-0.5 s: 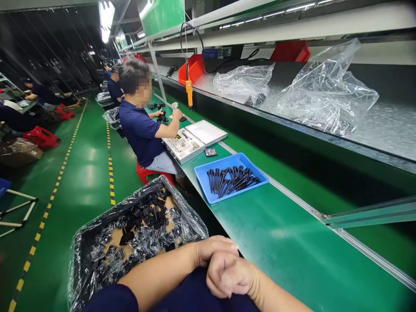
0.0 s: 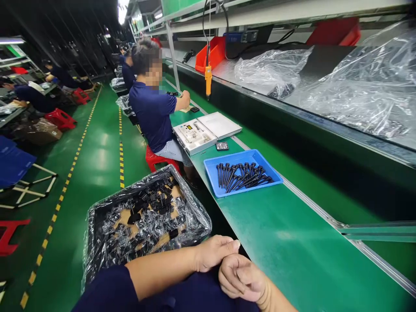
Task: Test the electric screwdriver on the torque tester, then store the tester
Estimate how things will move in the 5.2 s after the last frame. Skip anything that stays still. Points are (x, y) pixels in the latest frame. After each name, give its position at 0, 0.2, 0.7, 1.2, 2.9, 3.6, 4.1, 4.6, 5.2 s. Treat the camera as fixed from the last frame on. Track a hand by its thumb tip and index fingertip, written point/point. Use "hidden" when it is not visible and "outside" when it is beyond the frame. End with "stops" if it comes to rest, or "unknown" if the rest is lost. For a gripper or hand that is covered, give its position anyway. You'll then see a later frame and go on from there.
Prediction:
left hand: (237, 241)/(229, 256) (234, 243)/(219, 255) (230, 240)/(229, 250) (220, 246)/(219, 262) (179, 252)/(184, 262) (189, 256)/(189, 266) (192, 253)/(192, 265) (188, 255)/(191, 266) (185, 248)/(185, 259)
right hand: (237, 278)/(241, 290) (230, 282)/(237, 287) (232, 265)/(241, 278) (227, 267)/(239, 283) (183, 256)/(198, 263) (218, 210)/(225, 216) (228, 211)/(232, 217) (227, 211)/(233, 217) (231, 213)/(234, 220)

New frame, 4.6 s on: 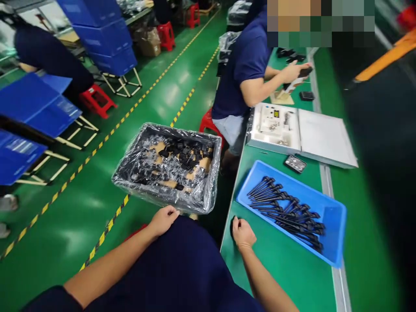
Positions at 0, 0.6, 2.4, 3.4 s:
left hand: (180, 211)/(176, 217) (182, 204)/(176, 209) (184, 196)/(177, 198) (169, 190)/(167, 194)
right hand: (236, 217)/(236, 225) (237, 221)/(235, 228) (234, 225)/(229, 229) (231, 222)/(227, 229)

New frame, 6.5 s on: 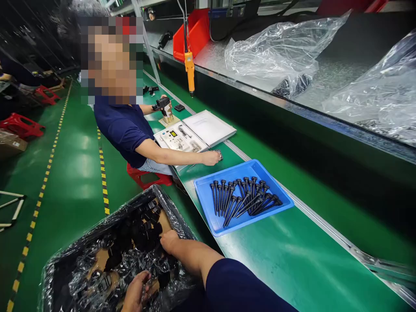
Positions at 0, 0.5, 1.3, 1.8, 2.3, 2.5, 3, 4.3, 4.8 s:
crumpled clear plastic wrappers: hidden (153, 263) (154, 262) (139, 286) outside (134, 295) (154, 273) (151, 277) (146, 280)
left hand: (148, 268)/(148, 272) (155, 256)/(153, 254) (142, 252)/(147, 255) unknown
right hand: (163, 247)/(162, 248) (152, 248)/(154, 240) (159, 244)/(160, 250) (170, 244)/(170, 238) (174, 253)/(173, 253) (170, 249)/(172, 250) (166, 248)/(169, 251) (160, 264)/(158, 263) (147, 280)/(147, 262)

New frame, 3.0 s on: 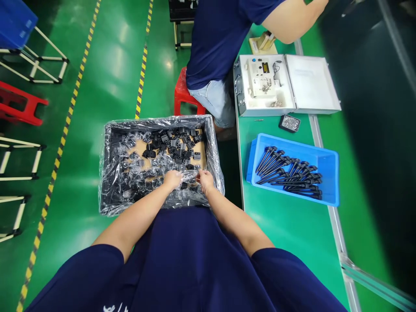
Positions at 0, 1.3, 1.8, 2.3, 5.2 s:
left hand: (185, 175)/(183, 177) (191, 176)/(183, 178) (191, 161)/(184, 170) (191, 163)/(185, 171) (195, 173)/(192, 168)
right hand: (198, 169)/(198, 172) (191, 175)/(189, 173) (185, 178)/(186, 168) (193, 172)/(190, 172) (194, 171)/(191, 169)

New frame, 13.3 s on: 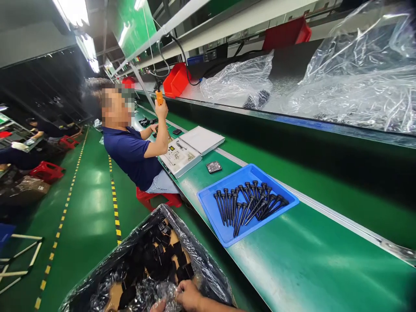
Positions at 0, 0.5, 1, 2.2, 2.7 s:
crumpled clear plastic wrappers: (170, 298) (171, 294) outside outside outside
right hand: (178, 300)/(177, 295) (183, 295)/(182, 293) (199, 302)/(194, 281) (152, 304)/(164, 300) (163, 294)/(166, 296)

